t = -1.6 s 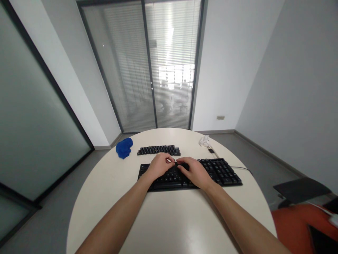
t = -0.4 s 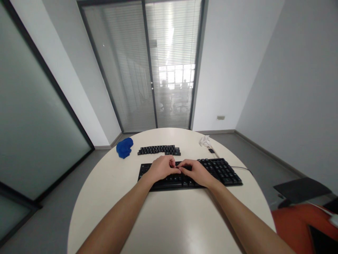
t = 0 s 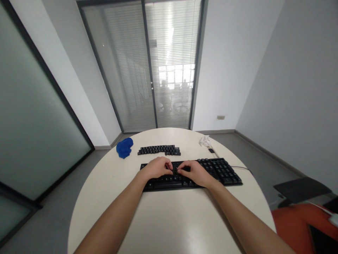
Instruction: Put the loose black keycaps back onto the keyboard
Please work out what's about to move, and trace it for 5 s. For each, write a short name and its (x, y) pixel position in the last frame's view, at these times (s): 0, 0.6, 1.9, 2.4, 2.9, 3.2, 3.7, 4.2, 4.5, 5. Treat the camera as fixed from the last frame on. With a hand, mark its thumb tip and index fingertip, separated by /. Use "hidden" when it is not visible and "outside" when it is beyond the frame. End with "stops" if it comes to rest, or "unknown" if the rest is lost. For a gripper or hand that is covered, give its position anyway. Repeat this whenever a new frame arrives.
small black keycap: (166, 154) (166, 154) (166, 154) (166, 154) (166, 154) (165, 160) (164, 159) (177, 163) (179, 165) (179, 170)
left hand: (173, 174)/(172, 171) (172, 174)/(171, 174) (177, 174)/(171, 163) (170, 161)/(168, 149) (171, 162)/(169, 157) (169, 159)/(169, 162) (164, 158)/(166, 161) (178, 165)/(176, 163) (182, 168)/(177, 165) (180, 170)/(178, 168)
right hand: (178, 171)/(177, 171) (178, 173)/(177, 173) (179, 174)/(179, 164) (179, 173)/(178, 166) (179, 173)/(178, 166) (179, 173)/(178, 166) (180, 169)/(178, 167) (182, 166)/(178, 162) (182, 168)/(178, 166) (183, 173)/(181, 171)

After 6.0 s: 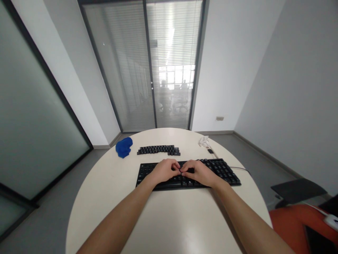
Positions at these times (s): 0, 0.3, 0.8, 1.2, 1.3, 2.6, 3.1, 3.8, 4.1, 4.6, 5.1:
black keyboard: (187, 174) (187, 174) (187, 174) (187, 174) (187, 174) (187, 175) (178, 174) (175, 176) stops
small black keycap: (169, 154) (169, 154) (169, 154) (169, 154) (169, 154) (169, 154) (169, 154) (167, 153) (167, 158) (175, 172) (174, 174)
left hand: (179, 173)/(180, 170) (179, 173)/(181, 170) (180, 173)/(181, 170) (180, 173)/(181, 171) (180, 173)/(181, 171) (179, 173)/(172, 161) (171, 173)/(165, 161) (167, 173)/(164, 163) (170, 178)/(165, 163) (171, 182)/(169, 167) (171, 182)/(169, 167)
right hand: (182, 174)/(181, 174) (182, 174)/(181, 175) (182, 174)/(182, 175) (182, 174)/(181, 175) (182, 174)/(181, 175) (181, 174)/(182, 174) (175, 163)/(173, 163) (168, 154)/(167, 154) (170, 159)/(168, 157) (177, 175)/(175, 173) (177, 175)/(173, 174)

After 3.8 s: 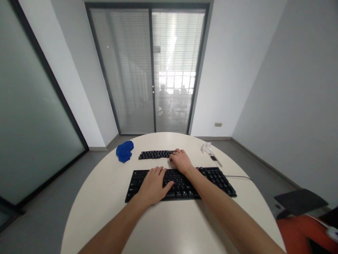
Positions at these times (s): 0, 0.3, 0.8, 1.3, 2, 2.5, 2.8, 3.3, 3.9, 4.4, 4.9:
small black keycap: (171, 159) (172, 165) (181, 180) (180, 182) (180, 183) hidden hidden hidden hidden hidden hidden
small black keycap: hidden hidden (176, 160) (176, 160) (176, 160) (176, 160) (174, 160) (175, 163) (184, 180) stops
left hand: (172, 181)/(168, 170) (175, 187)/(169, 170) (177, 191)/(173, 174) (176, 191)/(173, 174) (181, 202)/(182, 182) (183, 208)/(181, 183) (181, 201)/(181, 183) (181, 200)/(179, 178) stops
right hand: (172, 160)/(171, 160) (174, 165)/(172, 163) (183, 183)/(180, 181) (182, 184)/(179, 182) (186, 171)/(184, 170) (183, 167)/(180, 165) (177, 163)/(174, 160) (177, 163)/(173, 162) (185, 181)/(182, 179) (186, 184)/(181, 180) (186, 184)/(181, 179)

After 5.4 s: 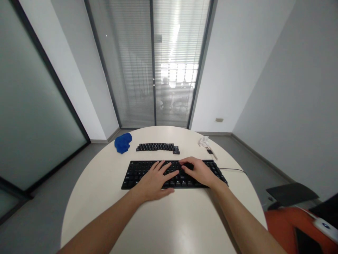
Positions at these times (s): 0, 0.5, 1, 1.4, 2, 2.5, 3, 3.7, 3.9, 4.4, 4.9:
wide black keycap: (176, 153) (176, 153) (176, 153) (176, 152) (178, 158) (184, 168) (184, 170) stops
right hand: (183, 167)/(179, 163) (182, 168)/(179, 165) (180, 162)/(179, 162) (179, 155)/(176, 152) (179, 160)/(177, 158) (186, 168)/(183, 167) (185, 172)/(182, 171) (184, 173)/(183, 173) (185, 172)/(184, 173) (187, 174)/(186, 175) (184, 167)/(184, 169)

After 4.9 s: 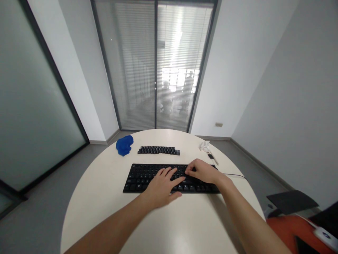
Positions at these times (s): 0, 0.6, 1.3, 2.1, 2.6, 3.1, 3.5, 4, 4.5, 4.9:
large black keycap: (177, 153) (178, 154) (189, 158) (189, 171) (188, 171) (188, 172) (187, 172) (188, 173) hidden hidden
right hand: (187, 171)/(186, 174) (179, 155)/(179, 154) (190, 161)/(188, 158) (189, 172)/(187, 171) (188, 172)/(186, 171) (187, 169)/(186, 163) (186, 169)/(186, 164) (186, 170)/(186, 164) (184, 165)/(185, 166) (177, 157)/(175, 151)

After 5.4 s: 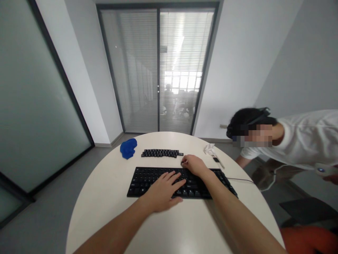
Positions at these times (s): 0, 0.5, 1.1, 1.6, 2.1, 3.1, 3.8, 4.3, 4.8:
small black keycap: (182, 164) (188, 175) (187, 175) (187, 175) (188, 176) (188, 177) hidden hidden hidden
small black keycap: hidden hidden hidden hidden hidden hidden (177, 156) (176, 158) (184, 169)
right hand: (184, 163)/(183, 162) (189, 176)/(186, 176) (188, 177)/(186, 176) (189, 177)/(186, 177) (188, 177)/(187, 177) (189, 178)/(187, 179) (179, 159)/(178, 156) (178, 159)/(177, 158) (184, 171)/(182, 169)

